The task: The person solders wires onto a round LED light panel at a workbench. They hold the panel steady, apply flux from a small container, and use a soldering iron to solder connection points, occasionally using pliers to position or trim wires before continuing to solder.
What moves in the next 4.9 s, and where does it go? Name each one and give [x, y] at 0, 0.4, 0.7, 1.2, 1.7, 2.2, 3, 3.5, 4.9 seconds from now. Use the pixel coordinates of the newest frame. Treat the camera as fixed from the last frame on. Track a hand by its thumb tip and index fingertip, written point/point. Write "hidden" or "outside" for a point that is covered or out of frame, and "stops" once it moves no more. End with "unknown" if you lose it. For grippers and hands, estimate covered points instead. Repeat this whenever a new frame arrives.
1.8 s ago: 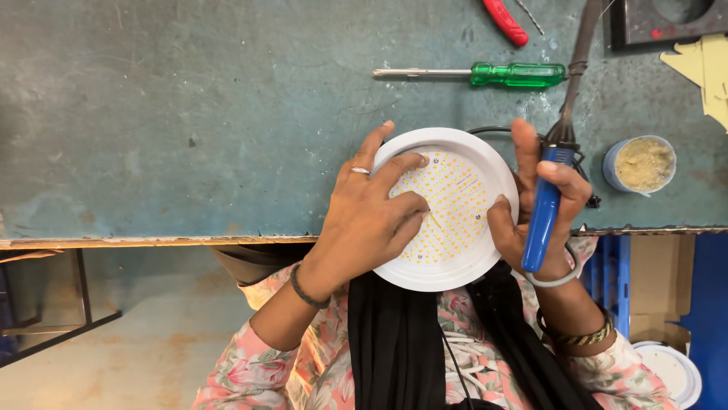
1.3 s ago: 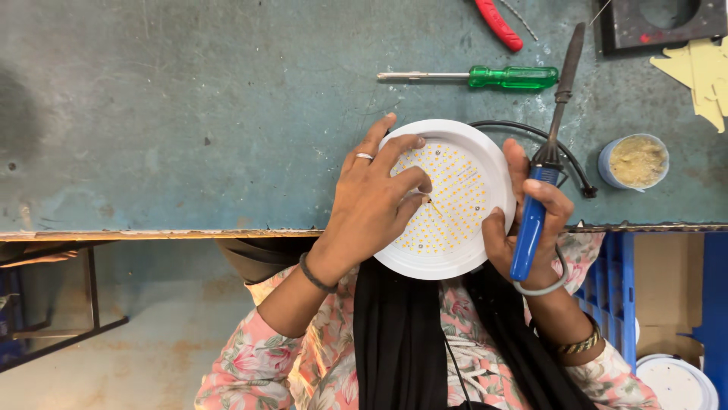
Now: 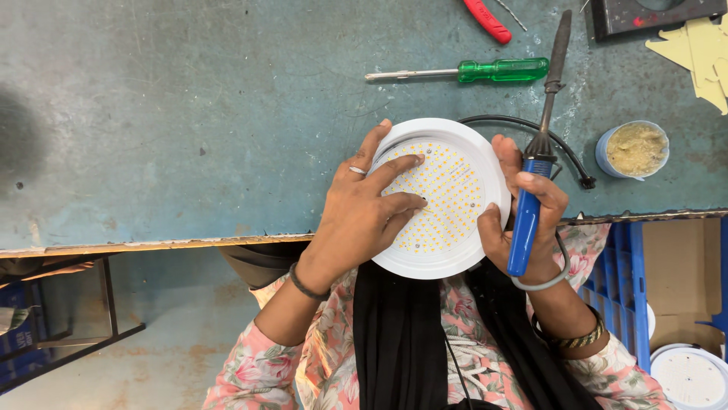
round white LED panel: [431, 198] [432, 199] [437, 204] [461, 200] [468, 197] stops
blue-handled soldering iron: [540, 150] [692, 202] outside outside outside outside [592, 159] [574, 168] [546, 174]
small blue flux container: [634, 150] [634, 150] [634, 150] [634, 150] [676, 132] [695, 140] [511, 204] [502, 206] [489, 211]
left hand: [413, 213]/[419, 206] [413, 213]/[417, 205] [429, 212]/[433, 205] [445, 212]/[447, 205] [452, 209]/[443, 210] [450, 205]/[441, 207] [456, 202]/[457, 196] [451, 203]/[458, 192] [462, 200]/[456, 194]
right hand: [488, 202]/[520, 182] [566, 213]/[655, 188] [583, 189]/[698, 157] [623, 172]/[718, 132] [647, 165]/outside [659, 162]/outside [513, 237]/[563, 192] [505, 238]/[547, 197] [496, 236]/[519, 206]

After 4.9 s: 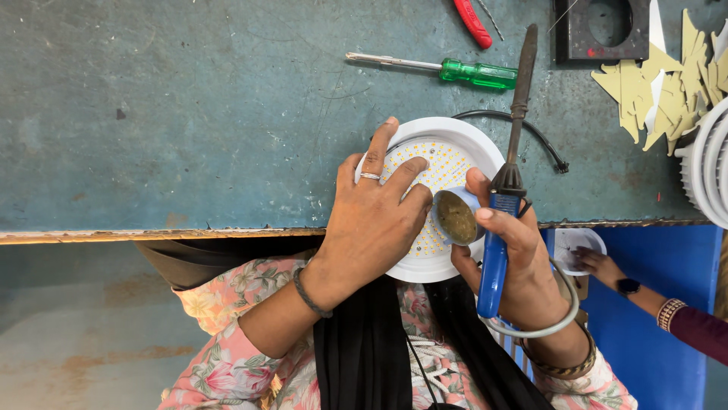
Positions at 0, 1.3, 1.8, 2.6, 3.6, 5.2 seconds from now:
blue-handled soldering iron: [507, 184] [506, 183] [504, 179] [683, 239] [616, 282] [580, 241]
small blue flux container: [457, 216] [456, 214] [454, 212] [612, 194] [589, 172] [589, 172]
left hand: [424, 203]/[418, 196] [423, 205]/[418, 195] [422, 206]/[419, 197] [416, 210]/[406, 208] stops
right hand: [453, 239]/[486, 214] [453, 241]/[483, 207] [451, 236]/[484, 204] [578, 218]/[705, 217] [641, 297]/[649, 274] [611, 240]/[610, 238]

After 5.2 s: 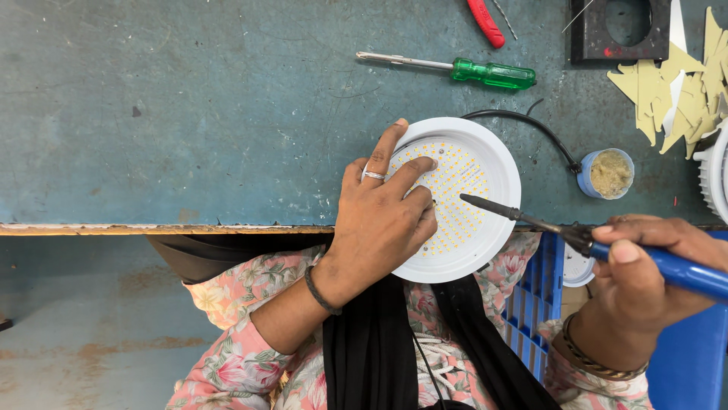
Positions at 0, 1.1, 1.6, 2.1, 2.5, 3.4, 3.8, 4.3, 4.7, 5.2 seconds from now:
round white LED panel: [440, 199] [161, 18] hidden hidden hidden hidden hidden hidden hidden hidden
blue-handled soldering iron: [591, 243] hidden hidden hidden [639, 198] outside outside outside stops
left hand: [426, 208]/[414, 208] [75, 31]/outside outside outside outside outside [164, 333]/[243, 298] [336, 235]/[361, 200] [407, 256]/[418, 230] [432, 240]/[438, 211]

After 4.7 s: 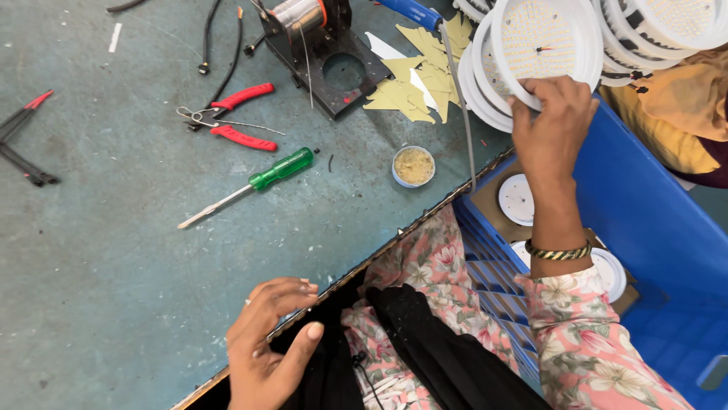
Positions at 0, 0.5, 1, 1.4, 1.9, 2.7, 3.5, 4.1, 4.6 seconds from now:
round white LED panel: [546, 46] [599, 21] [272, 264] [271, 262] [271, 265] [269, 264] [274, 248] [290, 261] [284, 265]
red-handled cutting pliers: [227, 117] [227, 117] [227, 117] [227, 117] [227, 117] [227, 117] [227, 117] [227, 117] [238, 104]
left hand: [318, 325]/[311, 300] [315, 304]/[300, 282] [221, 335]/[194, 322] [277, 274]/[266, 260] [264, 272]/[259, 272] [254, 275]/[244, 273] [273, 258]/[271, 251] [283, 275]/[281, 266] [283, 269]/[277, 268]
right hand: [516, 106]/[524, 96] [528, 127]/[547, 117] [313, 314]/[289, 318] [324, 333]/[318, 304] [329, 311]/[319, 279] [328, 300]/[319, 283] [295, 234]/[281, 228] [321, 230]/[298, 184] [265, 137]/[223, 79]

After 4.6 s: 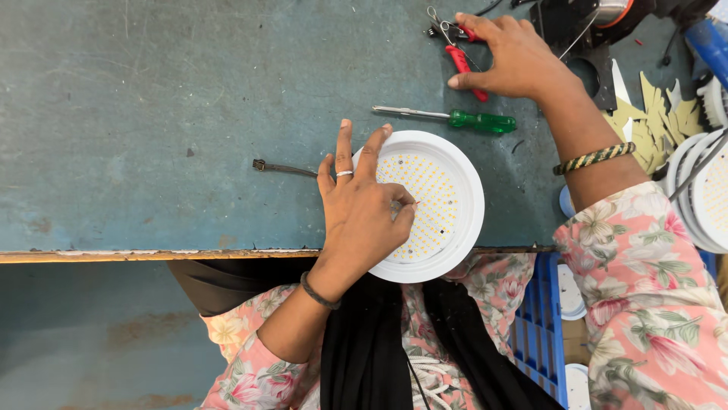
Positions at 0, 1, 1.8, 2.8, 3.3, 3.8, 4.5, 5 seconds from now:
round white LED panel: [412, 206] [442, 217] stops
red-handled cutting pliers: [463, 46] [508, 240] [500, 249] [504, 243] stops
left hand: [409, 209]/[403, 204] [438, 222]/[439, 221] stops
right hand: [451, 89]/[459, 14] [515, 255]/[476, 239] [500, 264]/[471, 257] [513, 259]/[479, 255] [508, 257]/[466, 246] [514, 255]/[466, 246] stops

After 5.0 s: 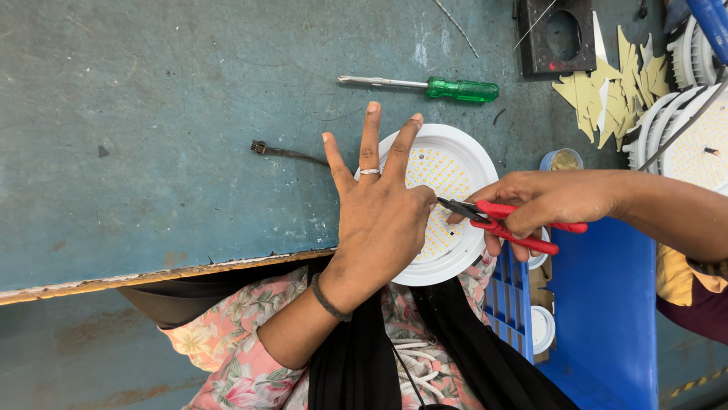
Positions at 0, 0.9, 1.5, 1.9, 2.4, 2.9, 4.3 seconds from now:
round white LED panel: [424, 204] [423, 204] [427, 203] [426, 203] [427, 204] [423, 205] [410, 193]
red-handled cutting pliers: [494, 219] [504, 194] [498, 62] [503, 69] [508, 72] stops
left hand: [425, 206]/[422, 212] [425, 205]/[422, 207] [419, 206]/[417, 204] [418, 206]/[413, 205] [416, 203]/[431, 186] [402, 216]/[410, 208] [406, 206]/[407, 197]
right hand: [507, 237]/[449, 227] [511, 213]/[459, 186] [495, 99]/[486, 31] [485, 99]/[490, 36] [479, 213]/[505, 171] [472, 204]/[479, 154] [412, 175]/[418, 114]

